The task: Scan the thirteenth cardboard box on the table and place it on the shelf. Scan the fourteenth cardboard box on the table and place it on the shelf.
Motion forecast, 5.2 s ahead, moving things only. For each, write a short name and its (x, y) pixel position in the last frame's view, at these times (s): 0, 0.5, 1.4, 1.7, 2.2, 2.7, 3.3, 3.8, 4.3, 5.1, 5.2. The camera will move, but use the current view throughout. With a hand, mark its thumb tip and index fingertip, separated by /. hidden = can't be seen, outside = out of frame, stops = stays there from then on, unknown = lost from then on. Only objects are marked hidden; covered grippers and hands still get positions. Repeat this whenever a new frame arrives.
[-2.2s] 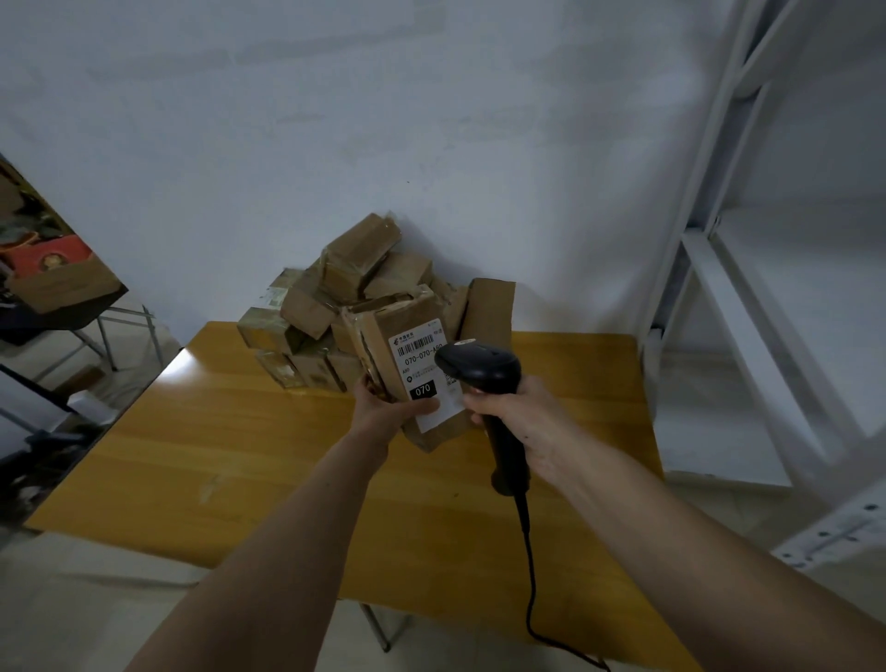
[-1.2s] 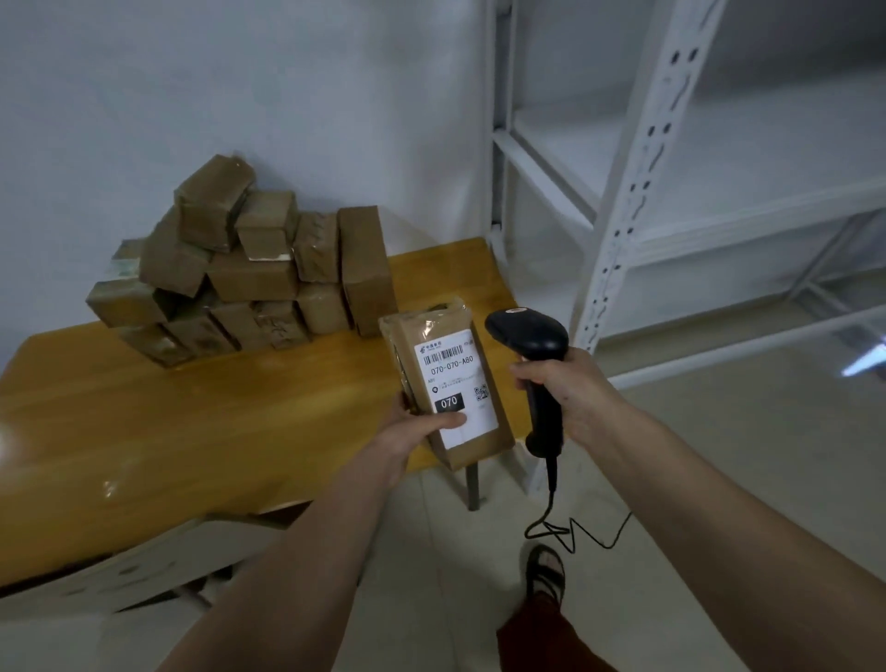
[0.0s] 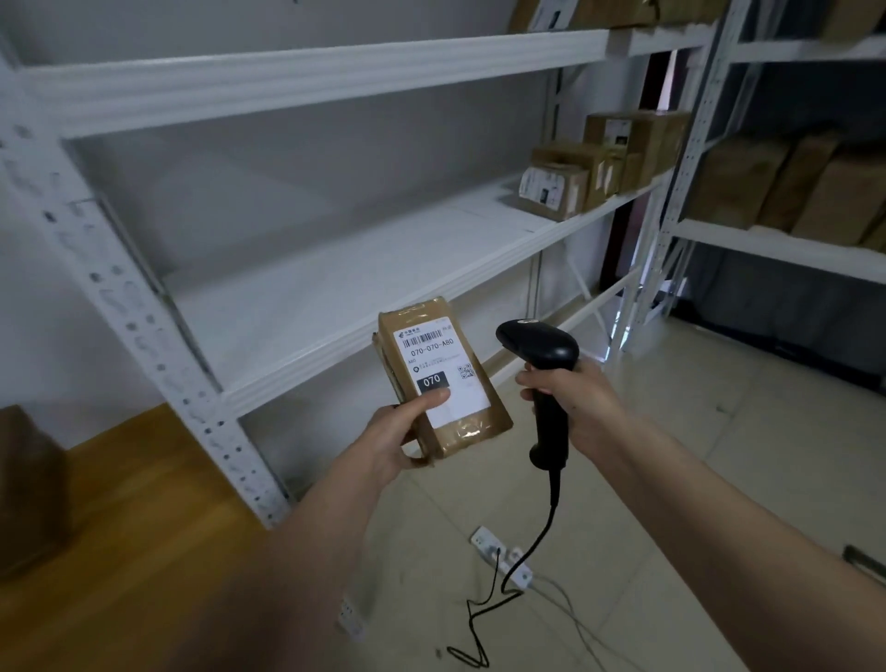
black corded barcode scanner: (548, 380) (588, 265) (574, 194) (588, 186) (581, 184) (493, 221) (282, 420) (113, 608) outside outside outside
taped cardboard box labelled 070: (442, 378) (517, 223) (525, 163) (555, 153) (565, 153) (556, 164) hidden hidden hidden hidden hidden
left hand: (455, 400)/(444, 402) (506, 241)/(494, 263) (515, 180)/(510, 204) (534, 178)/(526, 198) (520, 179)/(516, 203) (448, 245)/(436, 248) (216, 496)/(221, 509) outside outside outside outside
right hand: (516, 381)/(524, 368) (564, 262)/(571, 256) (559, 193)/(566, 188) (574, 186)/(579, 182) (569, 182)/(567, 180) (480, 228)/(478, 224) (261, 451)/(260, 439) (60, 671)/(58, 651) outside outside outside

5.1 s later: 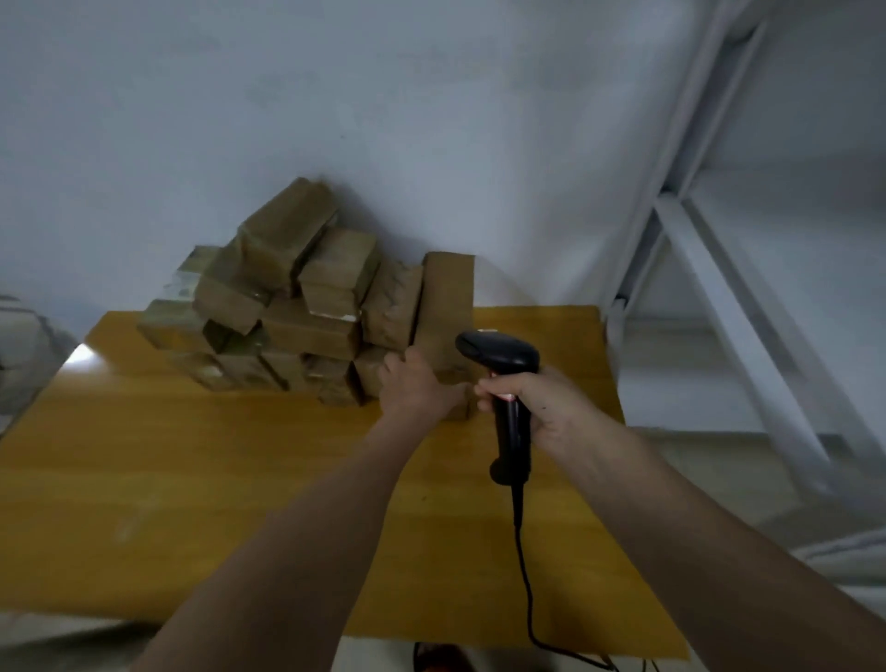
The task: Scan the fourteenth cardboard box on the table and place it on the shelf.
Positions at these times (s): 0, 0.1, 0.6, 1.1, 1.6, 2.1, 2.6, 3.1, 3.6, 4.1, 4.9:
black corded barcode scanner: (508, 391) (506, 384) (517, 391) (527, 392) (545, 443) (576, 463) (569, 478) (570, 491) (580, 440) (598, 388) (590, 383)
large cardboard box marked 4-2-3: (446, 321) (446, 321) (453, 322) (488, 349) (473, 425) (481, 444) (489, 510) (505, 510) (499, 447) (483, 373) (480, 367)
left hand: (469, 381)/(413, 353) (468, 370)/(408, 346) (480, 363)/(417, 342) (467, 425)/(431, 364) (446, 506)/(457, 438) (485, 495)/(472, 392) (489, 501)/(435, 488) (503, 484)/(478, 469) (467, 458)/(450, 417) (457, 411)/(429, 356) (449, 405)/(423, 346)
right hand: (471, 391)/(479, 381) (471, 380)/(478, 375) (487, 384)/(491, 383) (497, 388)/(504, 381) (513, 441)/(518, 434) (544, 459)/(550, 452) (536, 471)/(543, 467) (539, 483)/(545, 476) (546, 435)/(549, 422) (559, 379)/(562, 373) (550, 368)/(551, 350)

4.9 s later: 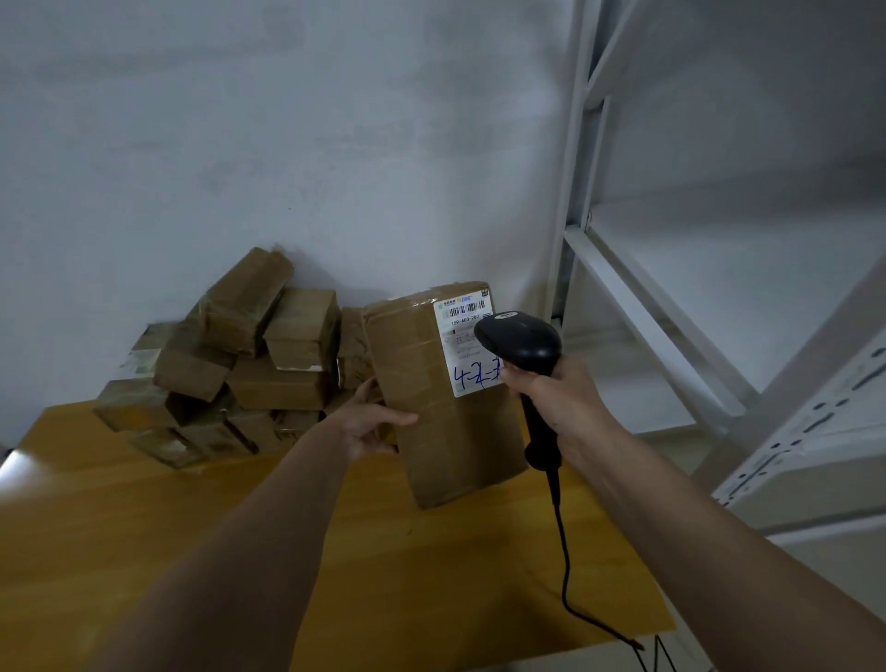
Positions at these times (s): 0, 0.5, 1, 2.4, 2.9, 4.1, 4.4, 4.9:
black corded barcode scanner: (532, 377) (520, 402) (603, 522) hidden hidden hidden hidden hidden
large cardboard box marked 4-2-3: (443, 394) (449, 414) (507, 515) hidden hidden outside hidden hidden
left hand: (420, 425)/(389, 380) (423, 442)/(403, 396) (469, 537)/(460, 466) unknown
right hand: (498, 370)/(497, 356) (489, 395)/(493, 382) (563, 508)/(570, 495) unknown

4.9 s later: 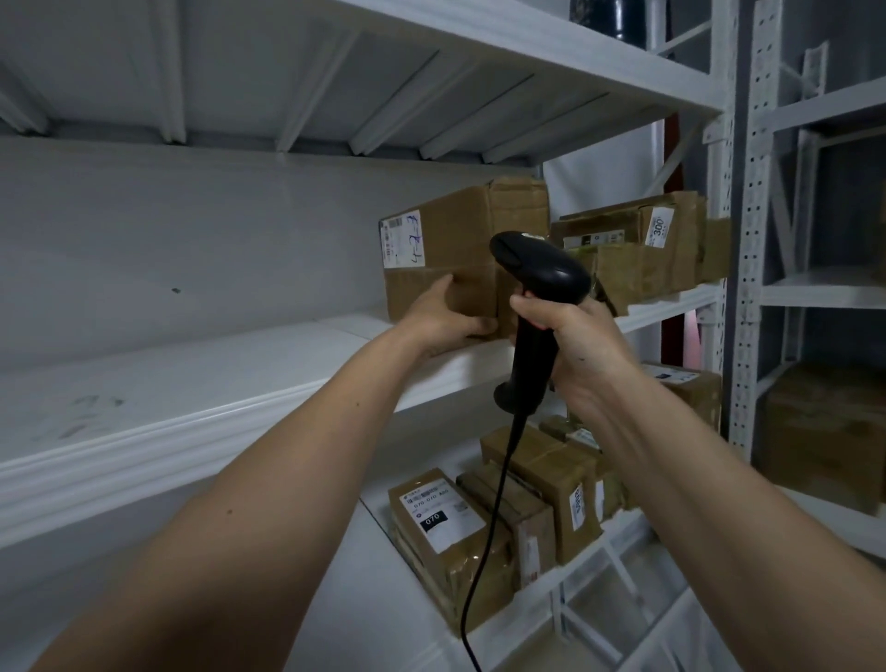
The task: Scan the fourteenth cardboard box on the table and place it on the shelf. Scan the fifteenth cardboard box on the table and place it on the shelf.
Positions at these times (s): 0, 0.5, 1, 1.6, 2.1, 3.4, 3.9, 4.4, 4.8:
black corded barcode scanner: (536, 310) (475, 346) (267, 531) hidden hidden hidden hidden hidden hidden
left hand: (497, 319)/(455, 275) (398, 340)/(425, 349) (196, 537)/(218, 554) unknown
right hand: (506, 303)/(514, 292) (444, 342)/(448, 329) (216, 534)/(223, 508) unknown

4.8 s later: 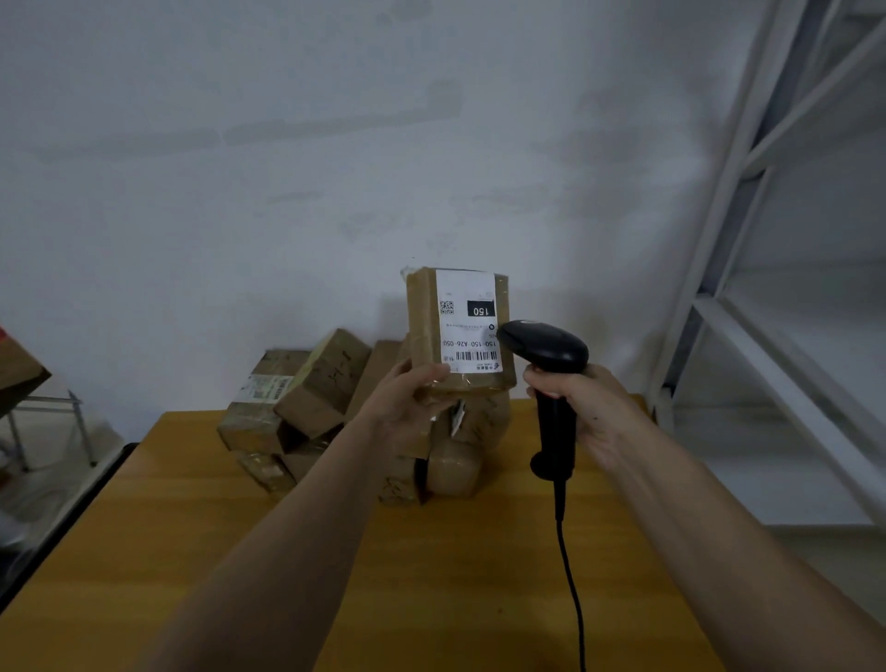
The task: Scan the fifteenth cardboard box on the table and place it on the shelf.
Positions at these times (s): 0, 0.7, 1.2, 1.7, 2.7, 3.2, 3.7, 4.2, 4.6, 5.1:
black corded barcode scanner: (552, 385) (616, 417) (643, 441) (665, 457) outside hidden hidden hidden hidden outside
taped cardboard box labelled 150: (460, 330) (516, 332) (525, 328) (545, 353) outside hidden hidden hidden outside outside
left hand: (451, 374)/(450, 359) (515, 400)/(488, 368) (529, 395)/(499, 359) (541, 421)/(502, 383) outside outside unknown
right hand: (519, 376)/(525, 372) (578, 410)/(580, 403) (599, 431)/(607, 422) (624, 450)/(623, 440) outside unknown

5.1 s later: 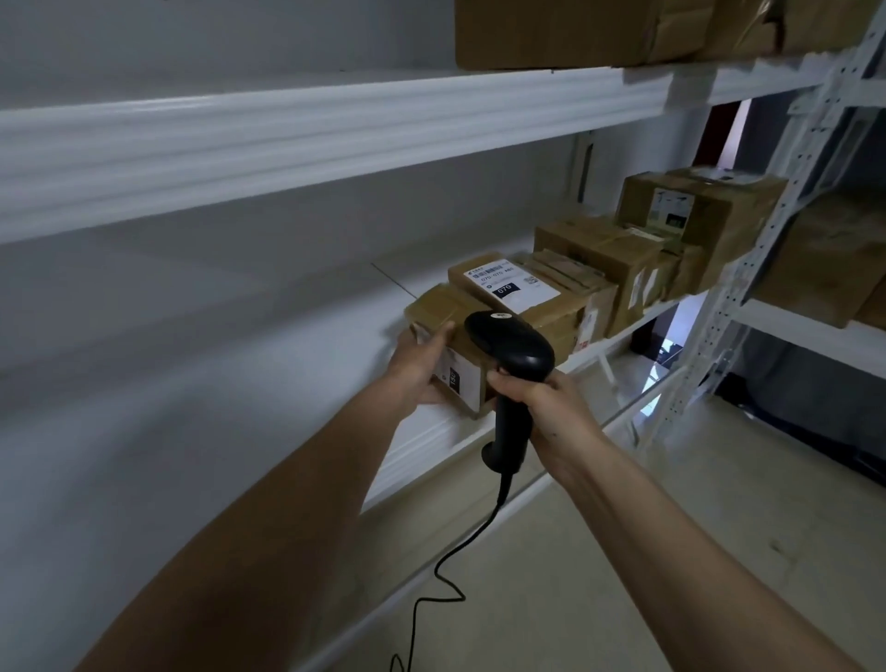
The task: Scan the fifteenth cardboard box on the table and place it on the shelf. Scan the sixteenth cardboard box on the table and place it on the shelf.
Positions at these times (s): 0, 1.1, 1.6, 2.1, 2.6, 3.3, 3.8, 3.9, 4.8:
black corded barcode scanner: (512, 381) outside outside hidden outside outside outside outside hidden
left hand: (453, 318)/(438, 329) (99, 671)/outside outside unknown
right hand: (486, 380)/(491, 365) outside unknown

